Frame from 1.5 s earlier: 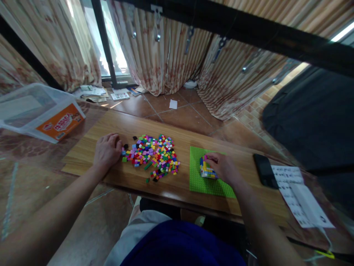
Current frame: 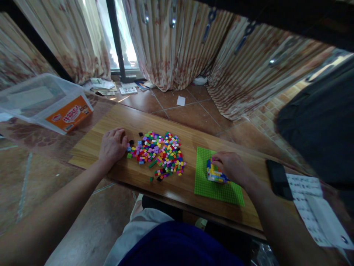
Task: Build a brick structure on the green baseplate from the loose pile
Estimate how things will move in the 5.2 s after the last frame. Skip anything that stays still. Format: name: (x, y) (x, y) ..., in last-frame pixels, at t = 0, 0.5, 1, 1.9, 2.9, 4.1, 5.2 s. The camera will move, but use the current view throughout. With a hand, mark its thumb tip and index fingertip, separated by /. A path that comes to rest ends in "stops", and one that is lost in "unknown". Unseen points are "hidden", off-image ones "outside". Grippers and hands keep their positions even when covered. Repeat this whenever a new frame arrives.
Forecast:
right hand: (214, 161)/(213, 165) (215, 162)/(212, 164) (214, 162)/(213, 165) (186, 161)/(183, 160) (161, 167)/(156, 165) (173, 169)/(172, 168) (186, 170)/(185, 174)

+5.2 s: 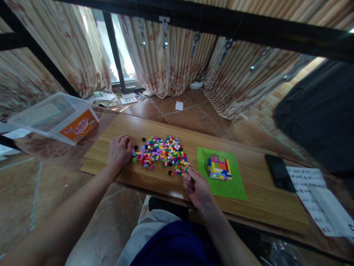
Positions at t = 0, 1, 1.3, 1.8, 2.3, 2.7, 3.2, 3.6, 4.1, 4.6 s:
small purple brick: hidden hidden hidden hidden hidden hidden (185, 163) (191, 183) (231, 185) (226, 157)
left hand: (131, 143)/(131, 138) (131, 143)/(130, 138) (131, 143)/(130, 138) (131, 144)/(131, 138) (131, 144)/(130, 138) (131, 144)/(130, 138) (122, 142)/(122, 136) (193, 186)/(193, 184) (182, 173)/(181, 173) (174, 176)/(173, 173)
right hand: (188, 169)/(187, 172) (193, 155)/(189, 155) (189, 152)/(185, 152) (184, 162)/(182, 161) (183, 161)/(180, 158) (182, 161)/(180, 160) (186, 165)/(184, 160) (190, 187)/(187, 187) (230, 188)/(225, 180) (226, 160)/(222, 158)

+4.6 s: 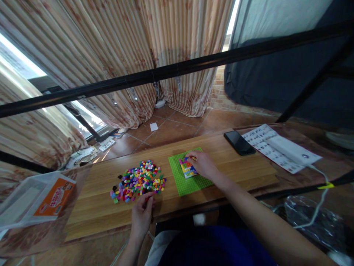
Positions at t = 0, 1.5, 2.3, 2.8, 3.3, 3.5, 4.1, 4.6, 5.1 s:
small purple brick: (187, 157) (181, 160) (172, 193) (175, 195) (172, 200) (165, 201) hidden hidden hidden
small dark green brick: hidden hidden hidden hidden hidden hidden hidden (152, 177) (154, 187)
left hand: (153, 197)/(154, 194) (153, 196)/(154, 194) (171, 194)/(169, 186) (168, 193)/(170, 188) (172, 199)/(171, 192) (164, 200)/(164, 196) (147, 197)/(152, 194) (143, 193)/(145, 189) (153, 190)/(156, 193)
right hand: (189, 159)/(185, 159) (182, 159)/(180, 163) (172, 197)/(168, 195) (176, 196)/(172, 195) (174, 201)/(172, 204) (172, 201)/(170, 204) (157, 175)/(154, 176) (153, 181)/(152, 180) (156, 190)/(155, 186)

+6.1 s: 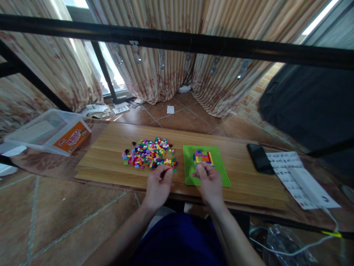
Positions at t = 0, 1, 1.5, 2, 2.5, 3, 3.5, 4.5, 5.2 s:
left hand: (175, 171)/(173, 174) (163, 170)/(164, 169) (166, 170)/(165, 172) (166, 170)/(165, 170) (167, 170)/(167, 170) (169, 172)/(169, 172) (168, 170)/(169, 173) (162, 172)/(163, 169) (168, 172)/(168, 167)
right hand: (198, 165)/(196, 169) (168, 163)/(165, 163) (167, 168)/(166, 171) (170, 166)/(170, 169) (168, 169)/(168, 171) (170, 171)/(170, 174) (171, 172)/(171, 174) (175, 164)/(173, 160) (202, 166)/(201, 166)

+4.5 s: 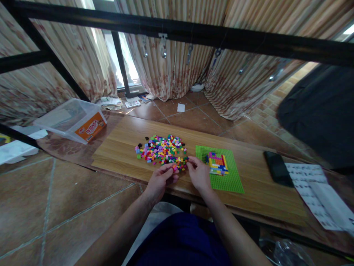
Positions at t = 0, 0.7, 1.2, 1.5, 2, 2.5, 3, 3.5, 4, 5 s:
small red brick: hidden (217, 167) (225, 156) (220, 153) (217, 153) (216, 153) (214, 152) hidden hidden hidden
left hand: (177, 170)/(176, 166) (181, 170)/(180, 165) (171, 165)/(170, 162) (170, 165)/(170, 162) (170, 164)/(169, 162) (171, 165)/(169, 162) (170, 165)/(170, 162) (170, 165)/(170, 163) (170, 165)/(171, 163) (170, 166)/(172, 164)
right hand: (188, 163)/(186, 158) (218, 168)/(216, 168) (227, 158)/(223, 157) (224, 153)/(218, 153) (219, 152)/(214, 155) (217, 152)/(214, 157) (215, 156)/(213, 158) (215, 174)/(217, 150) (214, 172)/(219, 149) (181, 160)/(180, 160)

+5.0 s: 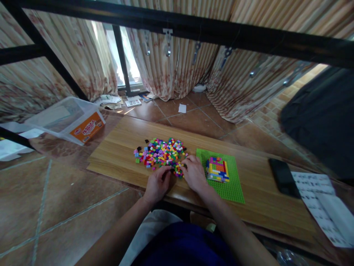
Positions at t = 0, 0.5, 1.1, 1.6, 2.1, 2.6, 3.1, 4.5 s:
small yellow brick: (182, 165) (193, 178) (200, 181) (224, 174) (224, 158) (220, 158) (219, 158) (216, 158)
left hand: (170, 173)/(173, 170) (172, 170)/(174, 166) (178, 165)/(177, 166) (175, 162)/(174, 165) (179, 172)/(180, 171) (180, 177)/(181, 176) (180, 178)/(181, 177) (184, 178)/(187, 178)
right hand: (182, 165)/(181, 166) (193, 180)/(191, 177) (200, 183)/(200, 177) (226, 176)/(224, 172) (227, 160)/(221, 159) (223, 161)/(217, 158) (220, 160)/(218, 159) (218, 161)/(215, 163)

